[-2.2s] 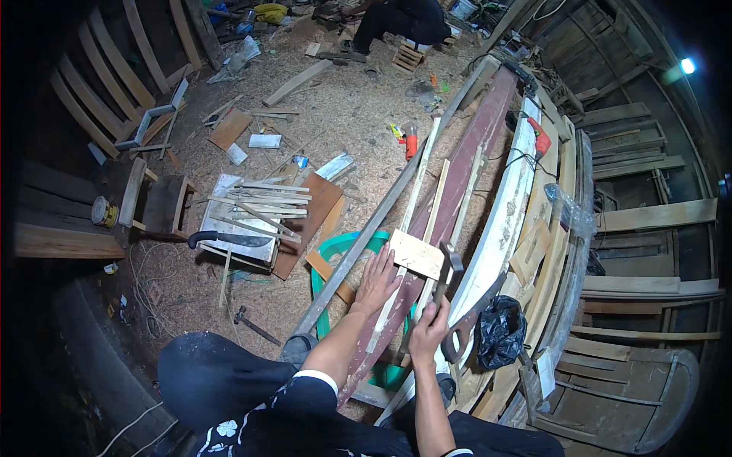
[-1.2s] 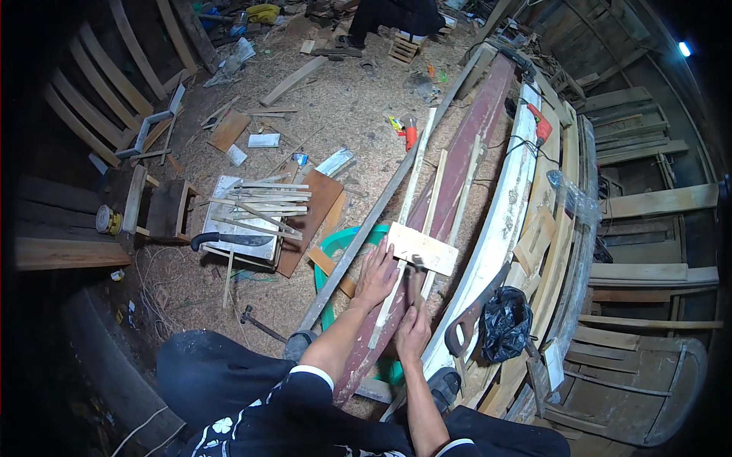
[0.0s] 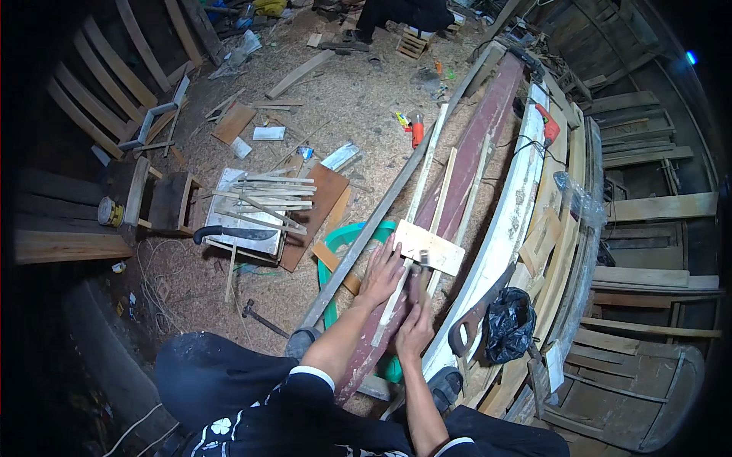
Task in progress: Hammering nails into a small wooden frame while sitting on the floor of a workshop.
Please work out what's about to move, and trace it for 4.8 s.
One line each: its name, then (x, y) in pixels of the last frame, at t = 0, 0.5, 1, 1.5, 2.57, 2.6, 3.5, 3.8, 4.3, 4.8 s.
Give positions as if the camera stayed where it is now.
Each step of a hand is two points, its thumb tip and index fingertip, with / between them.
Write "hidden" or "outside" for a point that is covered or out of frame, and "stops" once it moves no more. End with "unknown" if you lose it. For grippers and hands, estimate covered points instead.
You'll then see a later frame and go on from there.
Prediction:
wooden-handled hammer: (422, 280) (417, 287) (458, 278) (433, 300) (437, 273) (438, 274) (439, 275) (441, 269) (430, 302) (431, 293)
right hand: (417, 306)/(428, 292) (418, 310)/(430, 296) (447, 297)/(454, 287) (437, 303)/(447, 296) (438, 288)/(448, 279) (439, 287)/(449, 279) (436, 287)/(448, 282) (436, 283)/(448, 279) (438, 296)/(450, 289) (434, 297)/(448, 290)

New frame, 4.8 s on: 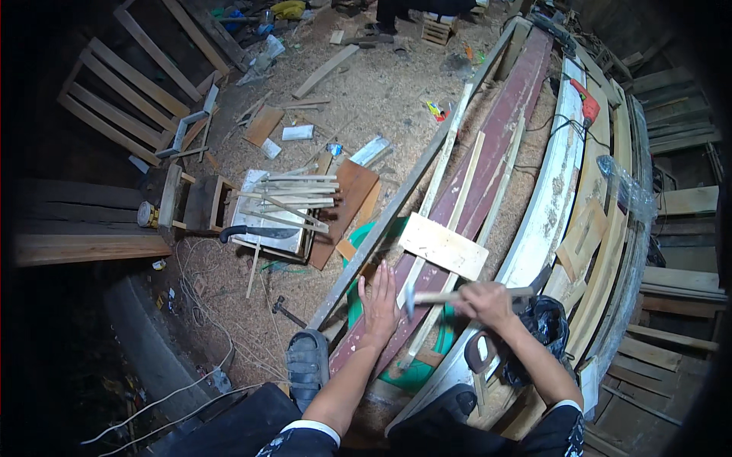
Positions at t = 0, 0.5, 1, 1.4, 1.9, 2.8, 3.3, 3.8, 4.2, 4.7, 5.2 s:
wooden-handled hammer: (447, 298) (453, 271) (440, 276) (449, 281) (452, 271) (455, 284) (458, 286) (453, 282) (460, 296) (448, 293) (446, 286)
left hand: (390, 297)/(389, 267) (393, 291)/(392, 264) (405, 273)/(398, 248) (418, 254)/(415, 228) (412, 260)/(416, 230) (406, 261)/(411, 230) unknown
right hand: (450, 303)/(468, 296) (452, 287)/(465, 285) (436, 293)/(432, 296) (440, 298)/(433, 303) (451, 290)/(455, 285) (441, 308)/(451, 295) (438, 308)/(452, 299) (439, 306)/(447, 305) stops

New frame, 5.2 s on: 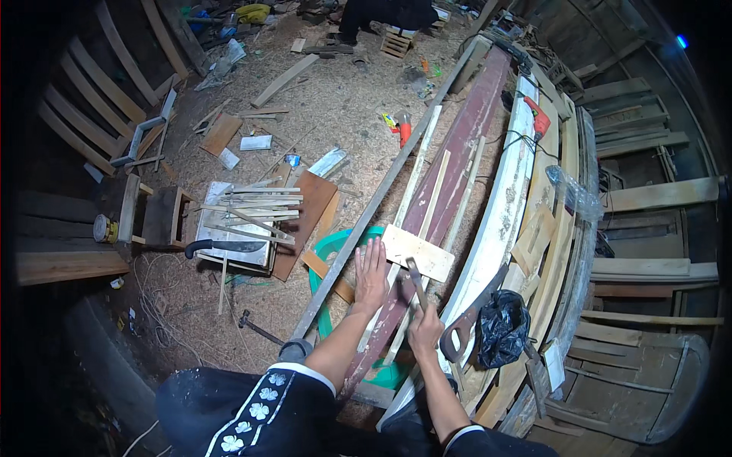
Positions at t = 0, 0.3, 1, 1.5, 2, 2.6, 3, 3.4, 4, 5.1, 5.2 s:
wooden-handled hammer: (420, 289) (421, 293) (417, 283) (418, 278) (450, 298) (446, 299) (455, 291) (409, 283) (387, 303) (382, 294) (388, 288)
small wooden frame of three slats and a cross board: (417, 252) (416, 252) (416, 253) (413, 251) (418, 250) (421, 266) (429, 250) (373, 258) (371, 263) (385, 268) (384, 268)
left hand: (381, 270)/(382, 241) (379, 271)/(382, 241) (379, 272)/(382, 242) (381, 272)/(383, 241) (403, 273)/(383, 230) (411, 278)/(406, 238) (415, 270)/(420, 228) (374, 276)/(341, 236) (361, 282)/(327, 256) (346, 279)/(336, 257) unknown
right hand: (418, 308)/(425, 306) (421, 309)/(427, 308) (420, 302)/(426, 302) (419, 302)/(425, 302) (447, 316)/(450, 321) (442, 319)/(440, 322) (448, 311)/(440, 312) (408, 307)/(404, 309) (386, 322)/(389, 321) (392, 312)/(399, 303) (397, 310)/(404, 300)

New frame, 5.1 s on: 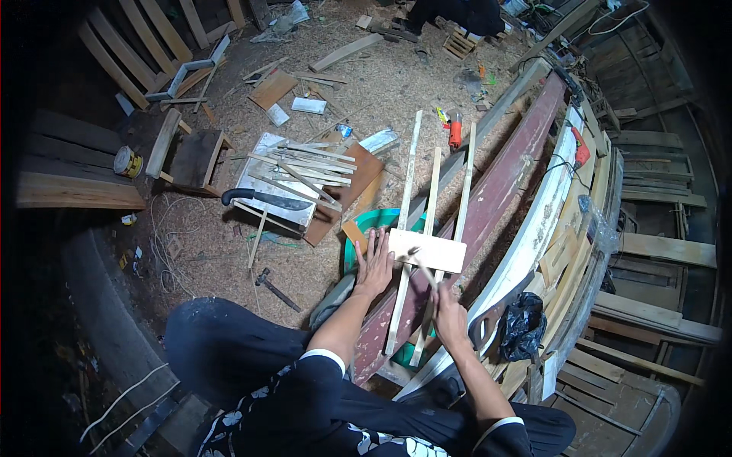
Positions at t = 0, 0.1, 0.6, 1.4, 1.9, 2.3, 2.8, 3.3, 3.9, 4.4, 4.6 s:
wooden-handled hammer: (428, 273) (433, 268) (426, 280) (423, 273) (419, 266) (428, 273) (419, 281) (425, 278) (451, 275) (516, 262) (539, 270)
small wooden frame of three slats and a cross board: (427, 250) (426, 250) (426, 250) (428, 249) (423, 248) (424, 249) (425, 248) (427, 247) (429, 247) (473, 215) (515, 212)
right hand: (435, 291)/(440, 284) (439, 290)/(444, 282) (436, 297)/(439, 282) (432, 294)/(435, 276) (429, 290)/(432, 272) (436, 292)/(439, 279) (429, 292)/(432, 280) (430, 291)/(435, 283) (453, 291)/(457, 283) (517, 288)/(517, 277) (536, 292)/(536, 281)

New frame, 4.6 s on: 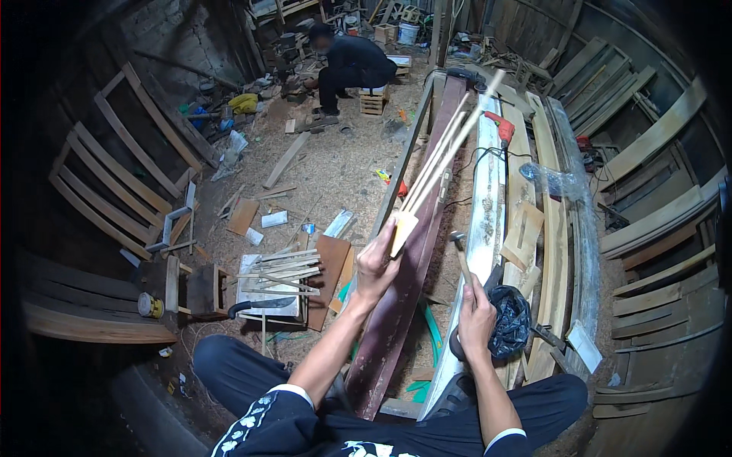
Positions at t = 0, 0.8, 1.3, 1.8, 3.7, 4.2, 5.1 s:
wooden-handled hammer: (464, 265) (451, 298) (423, 314) (426, 318) (428, 310) (429, 302) (428, 303)
small wooden frame of three slats and a cross board: (401, 232) (412, 281) (406, 286) (414, 285) (419, 286) (416, 286) (409, 284)
left hand: (397, 253)/(390, 221) (409, 316)/(427, 296) (393, 309)/(391, 291) (381, 321)/(383, 301) (379, 327)/(385, 306) (378, 327)/(383, 305) (404, 311)/(397, 294)
right hand: (468, 286)/(472, 275) (454, 314)/(458, 305) (430, 325)/(428, 327) (431, 333)/(437, 325) (432, 331)/(436, 320) (431, 331)/(437, 315) (433, 321)/(438, 314)

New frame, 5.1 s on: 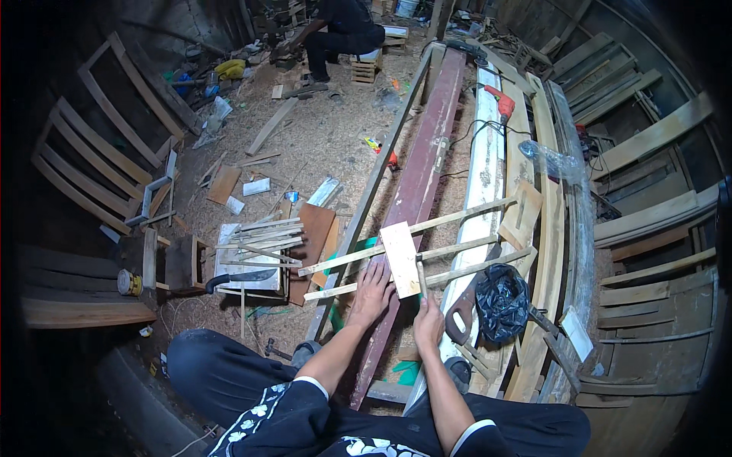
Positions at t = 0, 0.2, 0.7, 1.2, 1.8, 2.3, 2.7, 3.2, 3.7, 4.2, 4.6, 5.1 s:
wooden-handled hammer: (422, 280) (427, 281) (422, 282) (429, 284) (449, 279) (469, 242) (453, 247) (437, 250) (437, 247) (435, 253) (435, 255) (428, 249)
small wooden frame of three slats and a cross board: (401, 259) (405, 261) (400, 261) (403, 260) (409, 254) (421, 223) (416, 240) (406, 248) (408, 246) (410, 253) (408, 252) (405, 248)
left hand: (396, 288)/(389, 269) (407, 299)/(388, 268) (402, 301)/(384, 270) (405, 302)/(396, 266) (411, 292)/(413, 266) (415, 233)/(406, 227) (381, 225)/(382, 226) (370, 249)/(370, 244) (368, 248)/(367, 248) (396, 286)/(356, 240) (390, 283)/(357, 233) (392, 281)/(358, 239)
right hand: (427, 300)/(432, 292) (429, 301)/(433, 294) (425, 301)/(430, 294) (431, 301)/(437, 294) (449, 299)/(454, 290) (468, 265)/(472, 256) (430, 272)/(462, 261) (417, 282)/(444, 267) (421, 276)/(447, 263) (422, 280)/(448, 267) (419, 281)/(456, 258) (417, 273)/(449, 250)

